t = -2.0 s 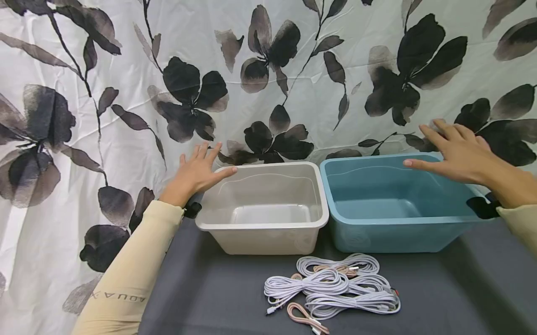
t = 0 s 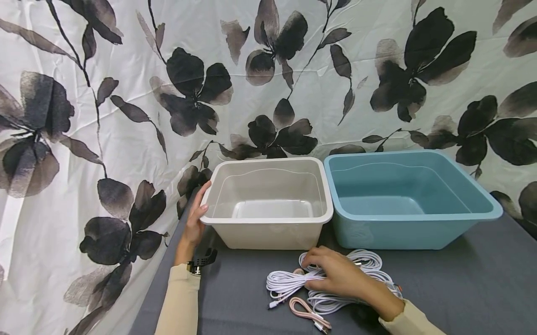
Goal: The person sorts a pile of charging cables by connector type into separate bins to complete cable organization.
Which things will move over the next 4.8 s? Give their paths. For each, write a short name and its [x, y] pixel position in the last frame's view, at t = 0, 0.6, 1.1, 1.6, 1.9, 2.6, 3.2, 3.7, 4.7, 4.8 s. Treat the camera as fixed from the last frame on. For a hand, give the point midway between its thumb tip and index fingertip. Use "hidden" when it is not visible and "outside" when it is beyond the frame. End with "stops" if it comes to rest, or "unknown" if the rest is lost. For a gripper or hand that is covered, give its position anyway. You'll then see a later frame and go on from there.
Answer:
coiled white charging cable: [305, 280] [306, 281] [304, 278] [309, 267] [316, 261] [332, 235] [355, 193] [363, 174] [371, 155] [372, 155]
right hand: [310, 279] [309, 284] [307, 280] [311, 268] [318, 261] [338, 236] [366, 196] [371, 176] [379, 155] [379, 155]

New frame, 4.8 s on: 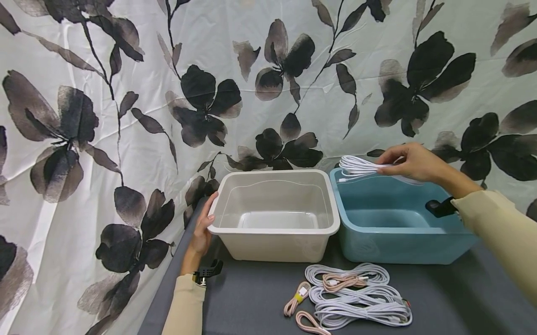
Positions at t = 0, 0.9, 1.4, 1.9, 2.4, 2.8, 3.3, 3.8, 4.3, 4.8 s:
coiled white charging cable: [378, 167] [383, 175] [385, 181] [372, 211] stops
right hand: [384, 168] [390, 177] [389, 182] [389, 175] [391, 174] [393, 192] [382, 241] [360, 272] [351, 275] [350, 279]

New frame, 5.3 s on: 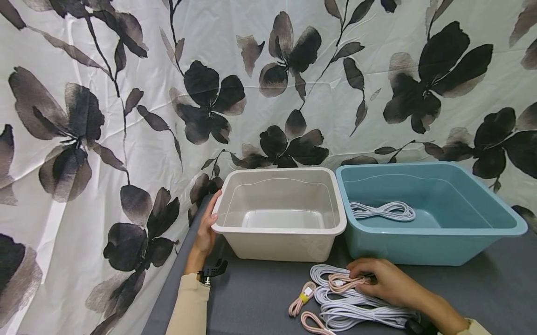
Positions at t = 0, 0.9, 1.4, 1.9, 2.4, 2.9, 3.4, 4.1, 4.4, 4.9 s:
small coiled pink cable: [349, 281] [351, 276] [351, 270] [347, 267] [346, 226] [329, 185] [314, 173] [297, 171] [291, 174] [283, 175]
right hand: [358, 285] [361, 279] [363, 274] [360, 265] [359, 225] [342, 185] [327, 172] [309, 170] [303, 172] [296, 173]

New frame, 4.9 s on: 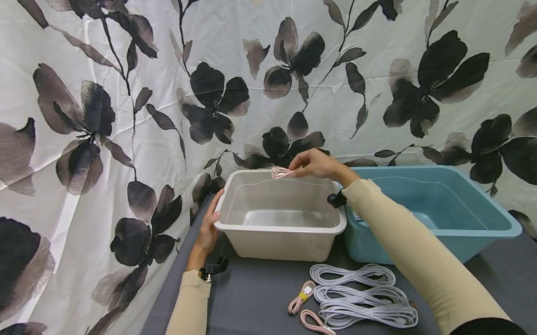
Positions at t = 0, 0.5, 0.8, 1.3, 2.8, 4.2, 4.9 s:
small coiled pink cable: [288, 172] [282, 176] [304, 214] stops
right hand: [298, 173] [293, 176] [294, 175] [299, 173] [382, 250] [364, 310] [364, 315]

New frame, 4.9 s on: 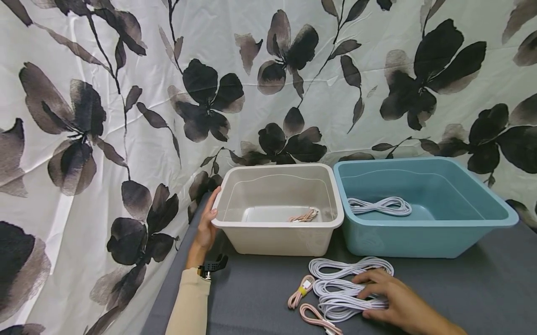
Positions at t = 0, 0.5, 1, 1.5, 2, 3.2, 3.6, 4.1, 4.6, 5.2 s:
coiled white charging cable: [363, 303] [365, 297] [368, 291] [365, 278] [370, 256] [403, 182] [401, 168] [399, 165] [395, 167] [391, 174]
right hand: [365, 310] [368, 303] [371, 296] [369, 282] [372, 260] [411, 184] [409, 168] [403, 164] [397, 167] [394, 173]

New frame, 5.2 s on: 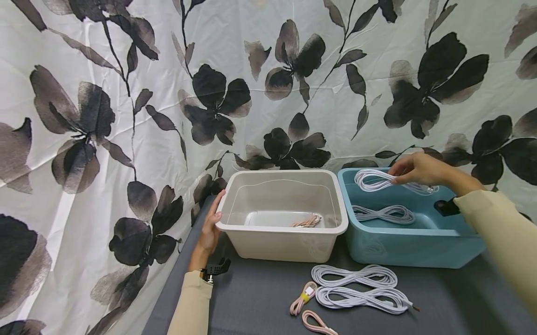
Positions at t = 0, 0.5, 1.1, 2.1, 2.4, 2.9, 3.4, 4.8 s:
coiled white charging cable: [394, 181] [387, 218] stops
coiled white charging cable: [362, 298] [362, 298] [362, 298] [362, 298] [361, 295] [361, 296] [362, 295] [369, 269]
right hand: [397, 180] [399, 172] [399, 197] [367, 283] [365, 293] [364, 299] [363, 298] [372, 272]

